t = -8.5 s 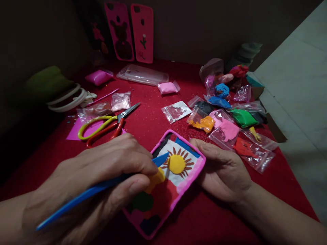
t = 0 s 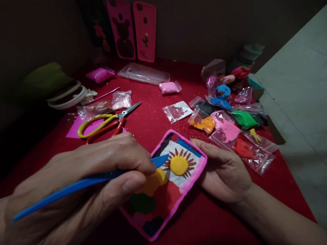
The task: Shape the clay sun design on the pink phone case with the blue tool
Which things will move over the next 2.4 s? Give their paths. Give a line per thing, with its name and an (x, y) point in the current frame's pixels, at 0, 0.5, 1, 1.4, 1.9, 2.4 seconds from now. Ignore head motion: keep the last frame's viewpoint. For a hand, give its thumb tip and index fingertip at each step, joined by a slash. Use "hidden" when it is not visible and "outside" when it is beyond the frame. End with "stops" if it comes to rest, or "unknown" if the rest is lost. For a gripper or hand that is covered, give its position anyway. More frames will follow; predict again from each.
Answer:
blue plastic sculpting tool: hidden (100, 193) (105, 197) (108, 195) (107, 195) (105, 194)

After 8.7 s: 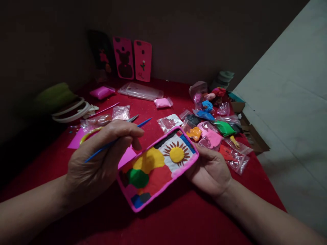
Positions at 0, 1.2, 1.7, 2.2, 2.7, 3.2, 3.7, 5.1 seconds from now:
pink phone case with clay sun design: (157, 167) (155, 166) (154, 172) (158, 161) (155, 160) (155, 162) (154, 163) (155, 167)
blue plastic sculpting tool: hidden (118, 129) (122, 128) (100, 143) (126, 192) (128, 190) (129, 190) (126, 191)
right hand: (191, 144)/(184, 142) (196, 149)/(182, 147) (199, 157)/(188, 155) (198, 154)/(188, 146) (196, 156)/(185, 147) (192, 157)/(183, 148) (191, 157)/(182, 148) (190, 158)/(182, 152)

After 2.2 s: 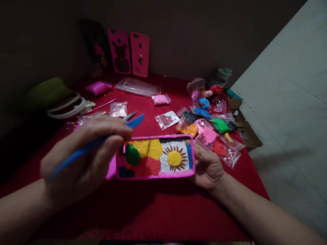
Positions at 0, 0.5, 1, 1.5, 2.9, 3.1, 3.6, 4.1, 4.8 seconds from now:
pink phone case with clay sun design: (155, 157) (153, 156) (152, 158) (152, 159) (152, 162) (152, 162) (152, 164) stops
blue plastic sculpting tool: (100, 141) (126, 185) (128, 184) (128, 184) (126, 185) (125, 184) (122, 186) (122, 187) (118, 189)
left hand: (121, 140)/(134, 134) (149, 179)/(157, 174) (151, 178)/(158, 173) (151, 179)/(158, 173) (148, 176)/(157, 174) (147, 178)/(155, 178) (148, 181)/(153, 176) (145, 182)/(151, 182) (143, 179)/(150, 179)
right hand: (193, 151)/(184, 143) (191, 152)/(181, 144) (187, 153)/(179, 145) (186, 153)/(178, 145) (185, 154)/(178, 149) (185, 154)/(178, 149) (185, 155)/(177, 150) (184, 156)/(177, 152) (184, 157)/(178, 154)

